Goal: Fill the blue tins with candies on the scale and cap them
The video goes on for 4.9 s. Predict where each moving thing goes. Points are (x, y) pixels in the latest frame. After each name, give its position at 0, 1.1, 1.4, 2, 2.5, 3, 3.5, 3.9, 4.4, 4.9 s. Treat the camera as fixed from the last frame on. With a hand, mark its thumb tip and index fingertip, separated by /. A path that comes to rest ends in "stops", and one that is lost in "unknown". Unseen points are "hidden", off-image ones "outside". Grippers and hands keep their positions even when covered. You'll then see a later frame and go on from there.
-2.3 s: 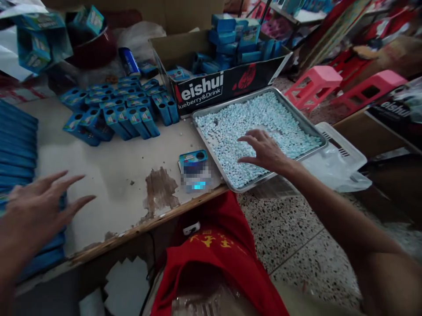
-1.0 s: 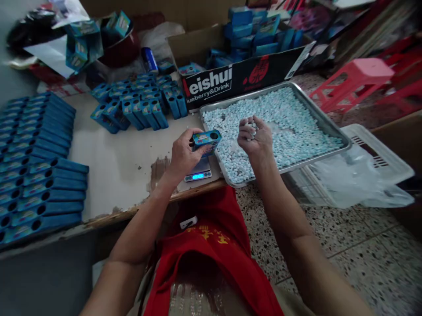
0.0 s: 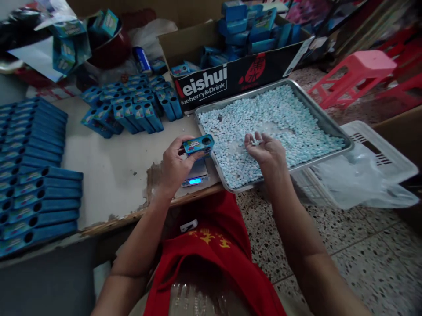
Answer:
blue candy tin: (198, 147) (191, 162) (191, 162) (191, 162) (191, 162) (191, 162) (191, 162) (191, 162) (161, 151) (70, 175)
handful of pale blue candies: (256, 141) (232, 145) (207, 147) hidden hidden hidden hidden hidden hidden hidden
left hand: (202, 152)/(194, 141) (154, 170)/(142, 159) (155, 171)/(144, 161) (176, 179)/(167, 161) (172, 178)/(165, 161) (173, 179)/(168, 164) (173, 175)/(166, 159) (189, 168)/(184, 147) (158, 156)/(160, 140) (72, 173)/(73, 168)
right hand: (253, 125)/(261, 132) (225, 139)/(228, 139) (196, 142)/(205, 144) (189, 160)/(192, 156) (195, 150)/(190, 153) (189, 159)/(181, 147) (231, 142)/(232, 140) (239, 144)/(229, 141) (224, 151)/(228, 156) (133, 135)/(137, 140)

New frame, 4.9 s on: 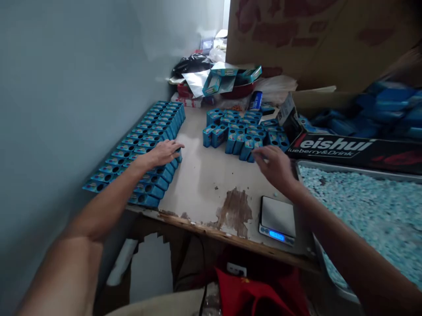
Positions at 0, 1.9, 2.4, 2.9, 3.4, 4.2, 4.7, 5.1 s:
blue candy tin: (256, 147) (256, 147) (256, 147) (256, 147) (256, 147) (256, 147) (256, 147) (272, 157)
left hand: (181, 156)/(181, 152) (204, 161)/(199, 155) (245, 193)/(243, 181) (279, 210)/(274, 179) (274, 205)/(264, 178) (281, 211)/(283, 185) (257, 204)/(259, 181) (279, 212)/(285, 186)
right hand: (253, 155)/(251, 159) (339, 171)/(347, 167) (373, 205)/(385, 217) (395, 212)/(376, 217) (342, 205)/(340, 206) (319, 190)/(315, 188) (273, 142)/(264, 143) (275, 158)/(281, 158)

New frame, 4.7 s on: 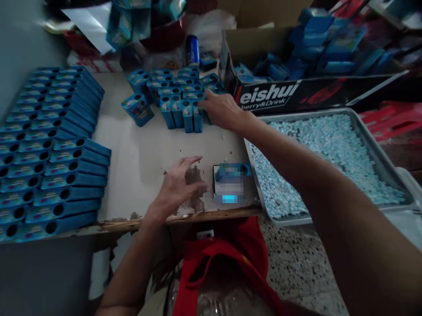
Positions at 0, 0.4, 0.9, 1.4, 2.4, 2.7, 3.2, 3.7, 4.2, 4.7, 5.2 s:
blue candy tin: (233, 174) (233, 174) (184, 172) (83, 124) hidden hidden hidden hidden hidden hidden hidden
blue candy tin: (198, 116) (211, 127) (235, 169) (237, 178) stops
handful of pale blue candies: hidden hidden hidden hidden (290, 173) (266, 167) (253, 170) hidden hidden hidden hidden
handful of pale blue candies: hidden hidden hidden hidden hidden hidden hidden hidden hidden (290, 174) (260, 166)
left hand: (204, 182)/(201, 158) (225, 183)/(225, 157) (186, 173)/(184, 158) (97, 116)/(80, 117) (161, 163)/(162, 147) (210, 182)/(214, 161) (194, 182)/(196, 159) (185, 174)/(188, 159) (162, 169)/(161, 160) (166, 161)/(164, 154) (169, 163)/(168, 155)
right hand: (210, 109)/(203, 111) (214, 126)/(219, 126) (244, 167)/(245, 167) (283, 176)/(288, 166) (286, 178)/(285, 177) (261, 175)/(257, 173) (254, 174)/(239, 175) (271, 161)/(270, 155) (267, 184)/(266, 174) (281, 178)/(282, 176) (249, 175)/(247, 172)

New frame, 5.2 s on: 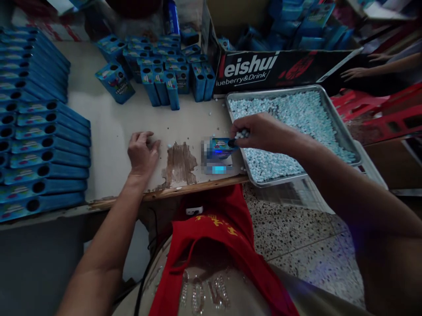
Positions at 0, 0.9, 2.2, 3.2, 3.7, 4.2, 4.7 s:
handful of pale blue candies: (242, 134) (278, 123) hidden hidden hidden hidden hidden
handful of pale blue candies: hidden hidden hidden (260, 152) (259, 134) (240, 137) (273, 118)
left hand: (156, 145)/(154, 136) (157, 143)/(155, 138) (160, 141)/(156, 140) (157, 141)/(155, 137) (162, 140)/(159, 140) (160, 140)/(157, 141) (164, 138)/(159, 139)
right hand: (233, 144)/(231, 142) (272, 119)/(274, 128) (226, 151)/(220, 149) (259, 156)/(254, 154) (249, 144)/(251, 139) (229, 147)/(230, 141) (267, 120)/(271, 119)

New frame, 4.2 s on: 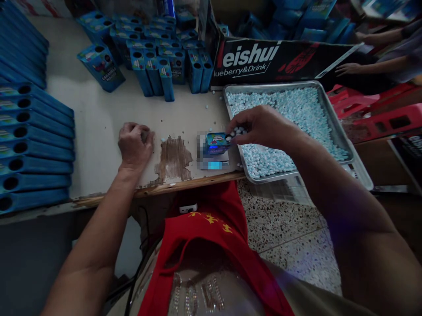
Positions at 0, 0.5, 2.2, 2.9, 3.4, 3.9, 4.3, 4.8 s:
blue candy tin: (218, 143) (218, 143) (14, 40) (45, 105) hidden hidden hidden hidden
blue candy tin: (102, 67) (102, 67) (102, 67) (98, 89) (212, 137) (217, 137) stops
handful of pale blue candies: (237, 132) (272, 113) hidden hidden hidden hidden hidden hidden
left hand: (153, 134)/(150, 134) (157, 131)/(151, 133) (46, 53)/(38, 29) (51, 98)/(52, 87) (53, 90)/(50, 94) (117, 109)/(108, 95) (157, 136)/(153, 126) (176, 142)/(179, 135)
right hand: (226, 142)/(227, 136) (265, 115)/(269, 114) (227, 127)/(225, 130) (106, 86)/(117, 91) (219, 138)/(220, 144) (270, 155)/(280, 143) (254, 146)/(252, 140) (253, 143)/(257, 143)

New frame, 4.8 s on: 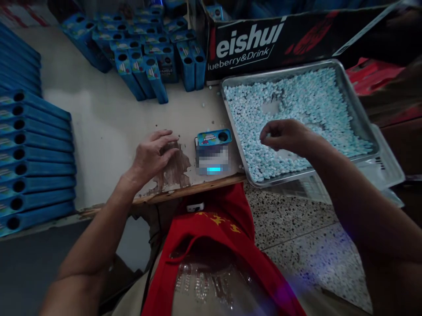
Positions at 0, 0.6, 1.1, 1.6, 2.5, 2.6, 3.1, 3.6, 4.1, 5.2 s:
blue candy tin: (214, 142) (214, 142) (214, 142) (214, 142) (214, 142) (214, 142) (214, 142) (214, 142) (214, 142) (239, 121)
handful of pale blue candies: hidden hidden hidden hidden (272, 142) (269, 145) (241, 124) (237, 125) (269, 139) hidden
left hand: (173, 147)/(176, 140) (164, 143)/(166, 137) (163, 142)/(165, 139) (165, 135)/(164, 133) (196, 127)/(195, 126) (171, 133)/(170, 133) (139, 150)/(138, 151) (137, 150)/(134, 149) (164, 147)/(162, 145) (225, 131)/(246, 125)
right hand: (255, 143)/(260, 143) (219, 140)/(216, 139) (220, 135)/(214, 136) (255, 156)/(243, 138) (267, 141)/(269, 135) (261, 146)/(264, 141) (226, 141)/(227, 135) (225, 134)/(225, 130) (259, 137)/(263, 132) (258, 121)/(254, 124)

